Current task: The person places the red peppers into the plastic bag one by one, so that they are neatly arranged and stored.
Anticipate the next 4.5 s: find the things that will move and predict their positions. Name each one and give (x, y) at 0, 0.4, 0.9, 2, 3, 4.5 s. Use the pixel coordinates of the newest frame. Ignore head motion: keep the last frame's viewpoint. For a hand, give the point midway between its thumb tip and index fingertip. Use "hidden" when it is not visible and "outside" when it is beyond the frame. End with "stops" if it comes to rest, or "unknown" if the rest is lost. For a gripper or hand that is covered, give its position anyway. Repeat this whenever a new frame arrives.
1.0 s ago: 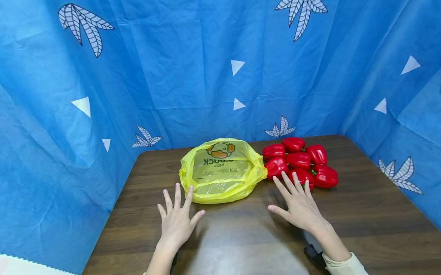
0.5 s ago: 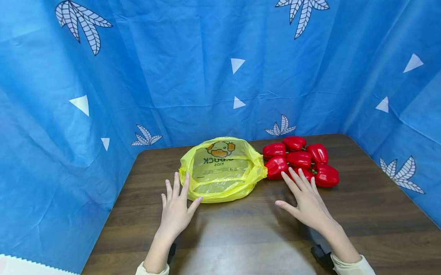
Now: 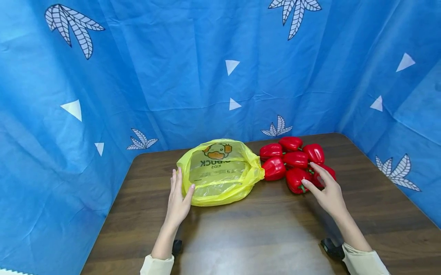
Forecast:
red bell pepper: (298, 181) (297, 181) (297, 181) (298, 177) (221, 159) (199, 169)
right hand: (308, 174) (306, 172) (305, 175) (307, 173) (226, 153) (203, 163)

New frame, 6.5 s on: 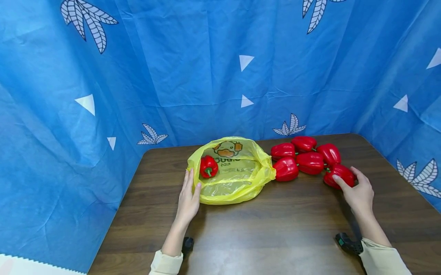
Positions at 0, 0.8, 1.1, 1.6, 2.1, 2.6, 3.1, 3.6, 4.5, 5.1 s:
red bell pepper: (340, 176) (336, 177) (334, 177) (332, 178) (331, 178) (333, 173) (304, 152) (238, 151) (226, 158) (222, 160)
right hand: (349, 172) (346, 175) (346, 176) (343, 176) (343, 177) (345, 171) (314, 149) (244, 147) (231, 154) (227, 157)

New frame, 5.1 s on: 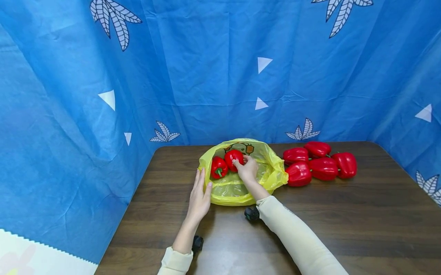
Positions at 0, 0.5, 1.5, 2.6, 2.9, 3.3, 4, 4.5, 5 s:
red bell pepper: (298, 174) (298, 174) (298, 174) (298, 174) (298, 173) (300, 173) (306, 163) (278, 150) (255, 160)
right hand: (239, 159) (240, 159) (302, 161) (306, 170) (306, 170) (307, 169) (315, 159) (285, 145) (259, 153)

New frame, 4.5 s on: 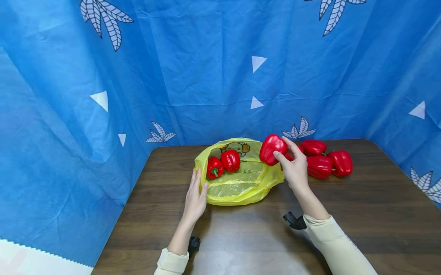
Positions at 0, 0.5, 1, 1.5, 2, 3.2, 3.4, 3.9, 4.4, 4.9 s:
red bell pepper: (273, 150) (250, 159) (248, 160) (249, 160) (250, 161) stops
right hand: (280, 144) (255, 153) (252, 153) (254, 152) (254, 153) (310, 146) (325, 146) (329, 156) (327, 161) (326, 164)

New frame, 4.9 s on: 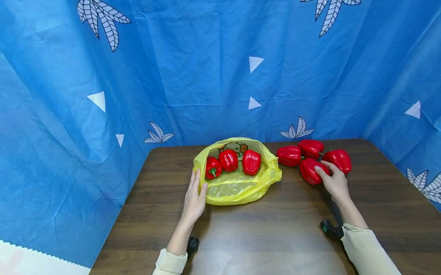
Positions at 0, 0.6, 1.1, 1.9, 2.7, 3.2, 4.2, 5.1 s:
red bell pepper: (312, 171) (311, 172) (314, 160) (249, 159) (219, 180) (214, 185) stops
right hand: (323, 164) (322, 165) (327, 155) (256, 153) (221, 174) (218, 180) (237, 158) (295, 141)

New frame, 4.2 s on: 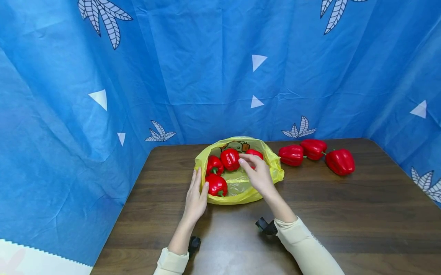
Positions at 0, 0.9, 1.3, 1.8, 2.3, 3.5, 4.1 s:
red bell pepper: (291, 155) (291, 155) (290, 158) (291, 159) (291, 160) (275, 151) (247, 162)
right hand: (240, 158) (298, 141) (300, 146) (301, 152) (303, 155) (285, 147) (256, 158)

